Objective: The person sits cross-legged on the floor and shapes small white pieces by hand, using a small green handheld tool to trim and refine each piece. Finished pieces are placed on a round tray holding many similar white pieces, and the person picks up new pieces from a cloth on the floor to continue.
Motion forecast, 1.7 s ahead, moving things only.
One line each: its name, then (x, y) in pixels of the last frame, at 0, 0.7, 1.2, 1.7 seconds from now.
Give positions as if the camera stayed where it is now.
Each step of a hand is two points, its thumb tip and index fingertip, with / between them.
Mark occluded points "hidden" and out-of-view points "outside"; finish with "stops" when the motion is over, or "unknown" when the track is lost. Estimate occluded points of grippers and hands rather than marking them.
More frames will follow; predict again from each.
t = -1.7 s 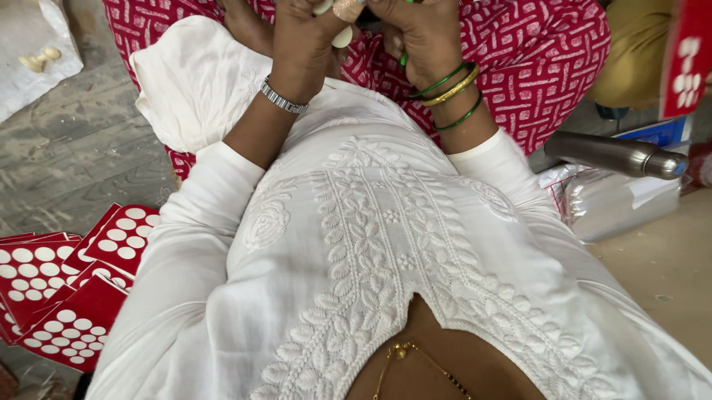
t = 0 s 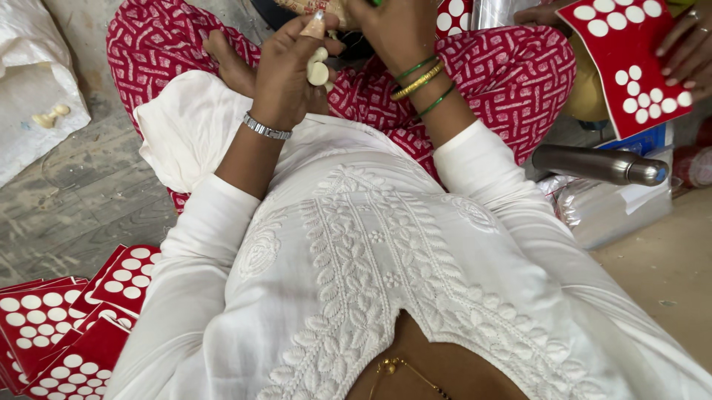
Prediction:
green-handled cutter: (375, 2) (367, 32) (361, 55) (392, 34)
handful of white chess pieces: (318, 69) (323, 67) (326, 65) (339, 51)

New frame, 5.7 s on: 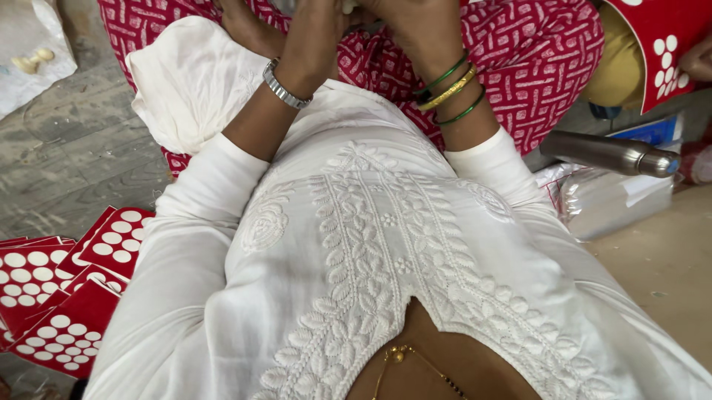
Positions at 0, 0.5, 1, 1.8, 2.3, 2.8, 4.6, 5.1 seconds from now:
green-handled cutter: hidden outside (378, 10) (374, 15) (379, 14) (376, 10) hidden hidden
left hand: outside/(361, 1) (346, 17)/outside (332, 2)/(335, 6) (328, 6)/(330, 14) (325, 3)/(323, 7) (316, 2)/(313, 3) unknown
right hand: outside outside (385, 16)/(378, 6) (383, 22)/(376, 14) (382, 15)/(400, 39) (383, 14)/(396, 38) outside unknown

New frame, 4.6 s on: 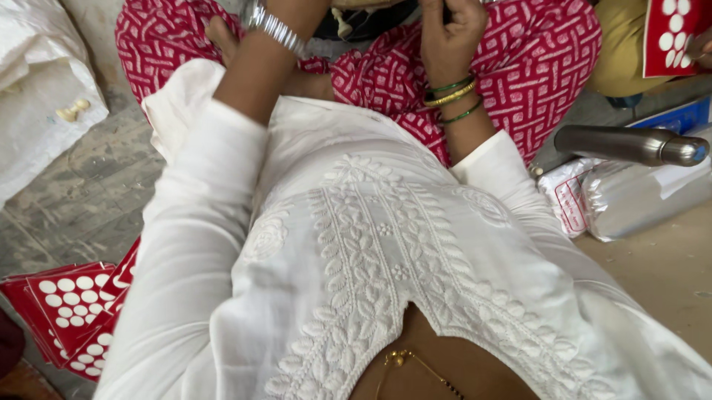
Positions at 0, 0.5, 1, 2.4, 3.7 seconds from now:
green-handled cutter: hidden hidden outside hidden (357, 23)

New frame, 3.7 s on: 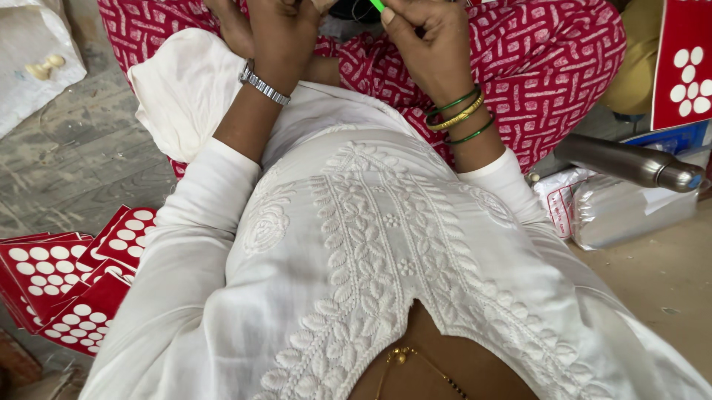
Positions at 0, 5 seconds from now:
green-handled cutter: (377, 6) outside
left hand: outside/(324, 8) (117, 52)/(117, 74)
right hand: (383, 14)/outside outside

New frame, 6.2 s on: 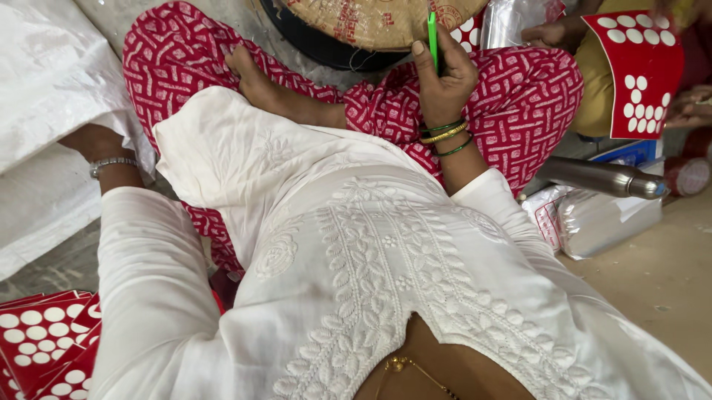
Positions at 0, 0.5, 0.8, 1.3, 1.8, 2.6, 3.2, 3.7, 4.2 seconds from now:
green-handled cutter: (433, 38) (421, 44) (419, 42) (418, 42) (417, 42) (446, 45) (443, 36) (431, 59) (417, 83)
handful of white chess pieces: hidden hidden hidden hidden (48, 156) (62, 180) (102, 116) (355, 140) (346, 121)
white woven sack: (56, 117) (40, 110) (43, 105) (117, 167) stops
left hand: (52, 72)/(33, 65) (42, 102)/(35, 98) (86, 129)/(40, 139) (96, 135)/(70, 144) (45, 144)/(35, 138) (2, 191)/(11, 160) (36, 101)/(62, 86) (368, 110)/(373, 125) (353, 85)/(370, 92)
right hand: (420, 46)/(435, 22) (408, 49)/(419, 25) (407, 46)/(417, 24) (405, 47)/(416, 25) (405, 45)/(416, 23) (430, 34)/(436, 47) (427, 36)/(434, 19) (385, 95)/(386, 92) (387, 71)/(392, 69)

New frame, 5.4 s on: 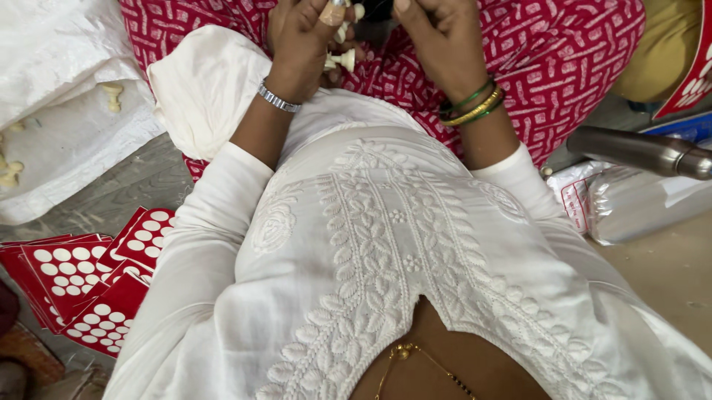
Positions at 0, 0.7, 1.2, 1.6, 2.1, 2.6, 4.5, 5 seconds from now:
green-handled cutter: hidden (385, 15) (385, 8) (386, 3) (384, 3) outside hidden outside
left hand: (338, 1)/(350, 14) outside/(349, 20) outside/(351, 14) outside/(346, 6) outside/(347, 3) (351, 8)/(355, 17) outside/(358, 0) (358, 11)/outside
right hand: outside/(401, 14) (401, 21)/(396, 17) (403, 19)/(391, 0) (393, 9)/(390, 12) (398, 16)/outside (383, 12)/outside unknown

